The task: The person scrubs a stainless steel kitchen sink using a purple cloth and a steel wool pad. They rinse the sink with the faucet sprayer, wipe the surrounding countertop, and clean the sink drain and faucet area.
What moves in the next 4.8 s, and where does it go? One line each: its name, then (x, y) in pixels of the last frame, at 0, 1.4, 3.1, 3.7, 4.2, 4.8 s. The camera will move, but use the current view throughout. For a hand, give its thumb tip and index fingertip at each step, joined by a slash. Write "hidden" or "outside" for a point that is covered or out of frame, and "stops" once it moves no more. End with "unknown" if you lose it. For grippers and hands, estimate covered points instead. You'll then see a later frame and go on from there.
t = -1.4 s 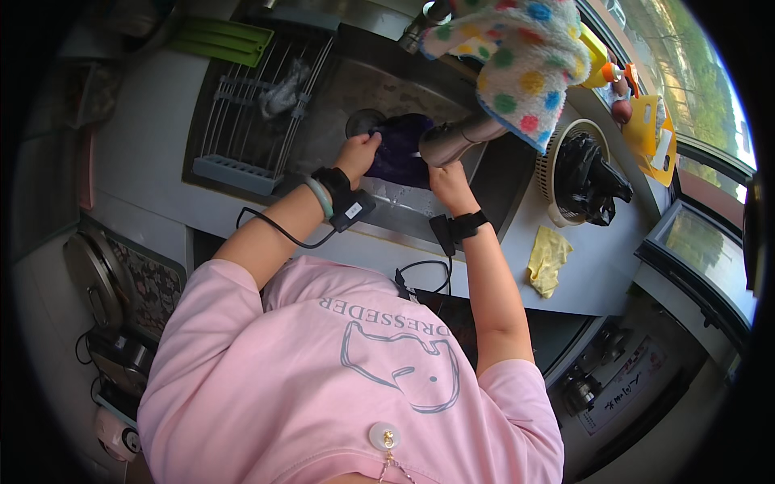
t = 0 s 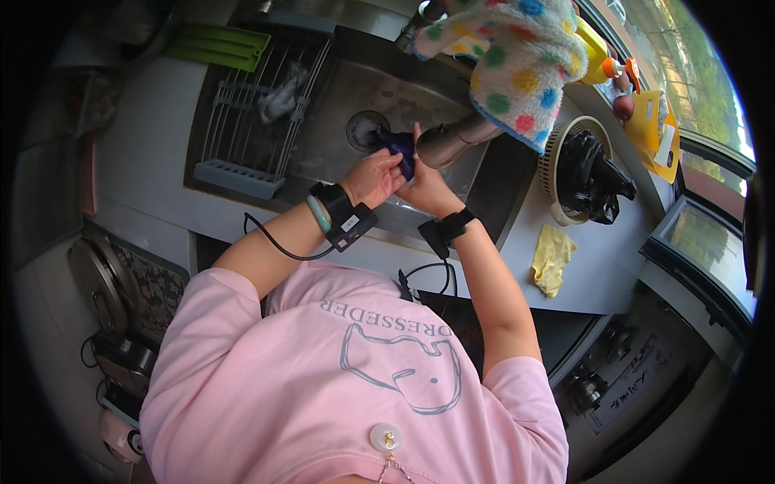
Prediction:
purple cloth: (398, 151) (396, 172) (397, 164) (398, 165) (392, 160) (405, 166)
left hand: (399, 153)/(405, 147) (393, 149)/(409, 158) (386, 135)/(403, 140) (396, 132)/(407, 148) (386, 137)/(385, 138) (392, 141)/(394, 160)
right hand: (401, 171)/(403, 141) (393, 151)/(396, 149) (407, 134)/(402, 133) (409, 140)/(405, 144) (406, 160)/(407, 152) (419, 161)/(404, 151)

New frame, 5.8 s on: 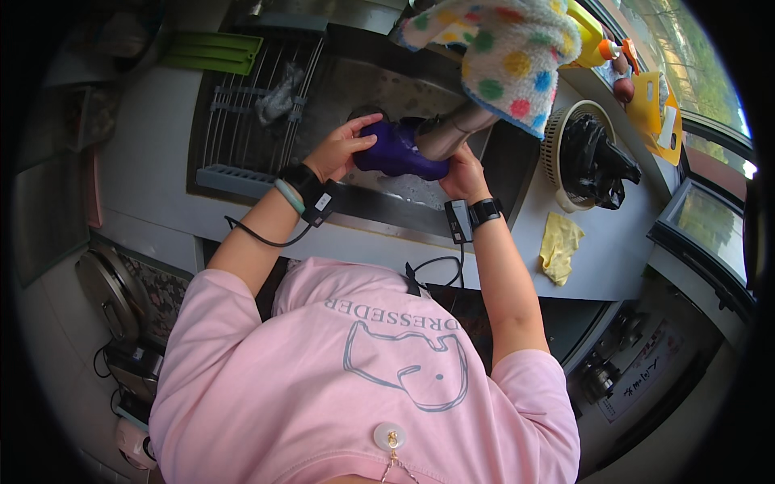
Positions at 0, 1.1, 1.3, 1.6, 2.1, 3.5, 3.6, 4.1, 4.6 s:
purple cloth: (397, 149) (402, 162) (388, 145) (382, 142) (396, 154) (394, 151) (399, 148) (402, 168) (387, 151)
left hand: (375, 139)/(383, 117) (401, 148)/(413, 150) (397, 145)/(409, 147) (386, 146)/(398, 147) (382, 121)/(401, 127) (389, 121)/(408, 129) (383, 129)/(394, 136) (395, 141)/(410, 150) (390, 133)/(402, 139)
right hand: (443, 140)/(435, 126) (408, 149)/(402, 146) (399, 150)/(402, 153) (403, 144)/(403, 147) (410, 135)/(416, 127) (403, 148)/(404, 138) (415, 133)/(420, 130) (401, 147)/(407, 149) (398, 147)/(398, 141)

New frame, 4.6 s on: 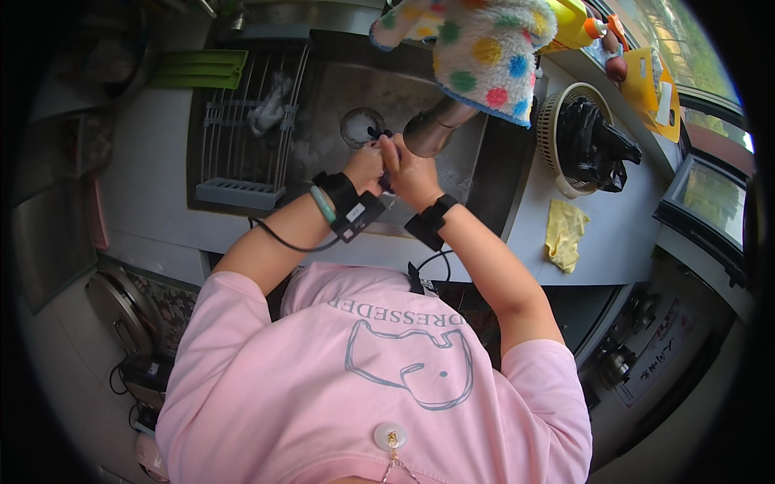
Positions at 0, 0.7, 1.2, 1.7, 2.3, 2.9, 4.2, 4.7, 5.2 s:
purple cloth: (383, 151) (384, 158) (394, 157) (391, 159) (393, 173) (388, 157) (390, 151) (392, 161) (391, 152)
left hand: (384, 133)/(397, 138) (377, 139)/(393, 149) (378, 135)/(399, 144) (385, 131)/(410, 143) (395, 153)/(403, 154) (381, 125)/(404, 135) (382, 133)/(402, 138) (383, 132)/(402, 139) (377, 127)/(402, 139)
right hand: (392, 146)/(393, 140) (385, 146)/(392, 148) (405, 137)/(397, 127) (381, 152)/(380, 154) (403, 133)/(393, 142) (382, 142)/(381, 139) (390, 150)/(393, 132) (392, 136)/(395, 138) (397, 136)/(396, 124)

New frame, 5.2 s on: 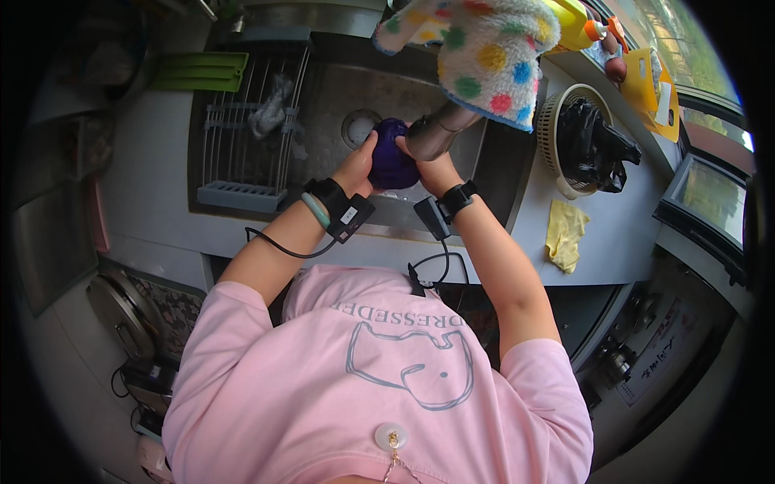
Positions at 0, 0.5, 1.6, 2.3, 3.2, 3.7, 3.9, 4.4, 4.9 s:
left hand: (378, 129)/(403, 141) (381, 129)/(391, 135) (371, 143)/(360, 131) (394, 157)/(386, 154) (386, 134)/(409, 147) (397, 142)/(410, 144) (395, 145)/(410, 145) (394, 144)/(402, 153) (379, 129)/(401, 144)
right hand: (398, 139)/(397, 127) (394, 134)/(393, 137) (415, 149)/(399, 144) (441, 144)/(429, 131) (391, 150)/(392, 144) (400, 140)/(405, 144) (398, 143)/(405, 147) (428, 130)/(419, 128) (400, 137)/(401, 136)

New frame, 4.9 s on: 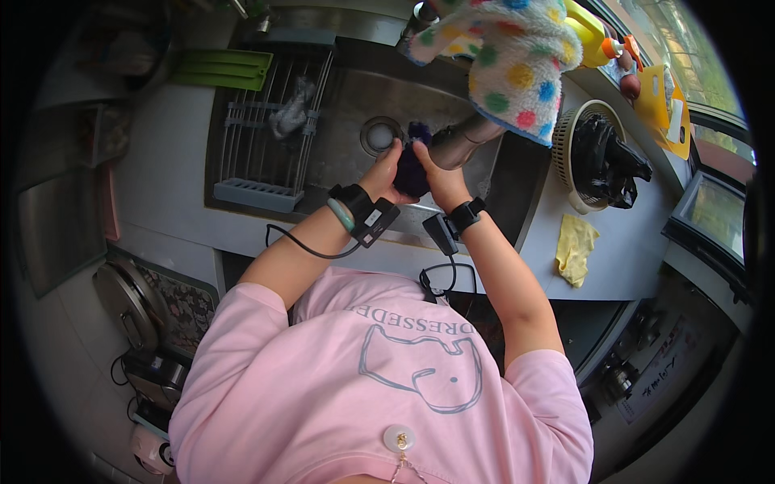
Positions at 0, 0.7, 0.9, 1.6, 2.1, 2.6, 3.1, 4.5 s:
purple cloth: (412, 163) (413, 158) (412, 162) (422, 170) (416, 160) (422, 166) (415, 160) (429, 170)
left hand: (398, 136)/(418, 153) (409, 139)/(408, 128) (404, 134)/(424, 143) (423, 144)/(419, 144) (390, 128)/(409, 141) (415, 131)/(423, 135) (404, 123)/(425, 142) (424, 152)/(432, 139)
right hand: (419, 146)/(420, 145) (425, 140)/(413, 144) (421, 163)/(423, 150) (427, 140)/(417, 144) (435, 153)/(435, 142) (438, 142)/(424, 146) (418, 172)/(424, 152) (434, 144)/(420, 146)

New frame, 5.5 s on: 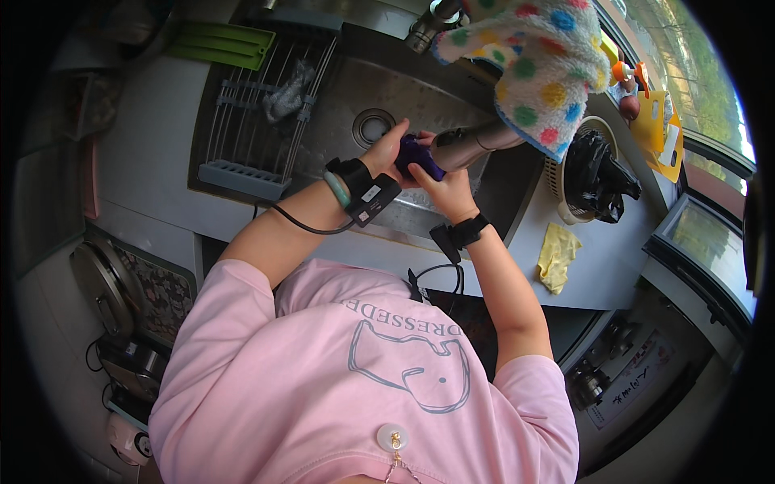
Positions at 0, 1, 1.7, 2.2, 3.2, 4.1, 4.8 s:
purple cloth: (417, 157) (420, 165) (419, 217) (447, 203) hidden (186, 165) hidden
gray-blue metal drying rack: (268, 106) (268, 106) (268, 106) (268, 106) (268, 106) (268, 106) (287, 106)
left hand: (407, 117)/(430, 137) (421, 152)/(415, 146) (412, 228)/(417, 223) (435, 48)/(432, 46) (422, 220)/(446, 223) (190, 167)/(182, 164) (234, 56)/(215, 37)
right hand: (411, 170)/(421, 145) (430, 146)/(422, 143) (402, 194)/(391, 197) (478, 188)/(462, 191) (395, 212)/(382, 191) (315, 132)/(334, 122) (333, 132)/(350, 119)

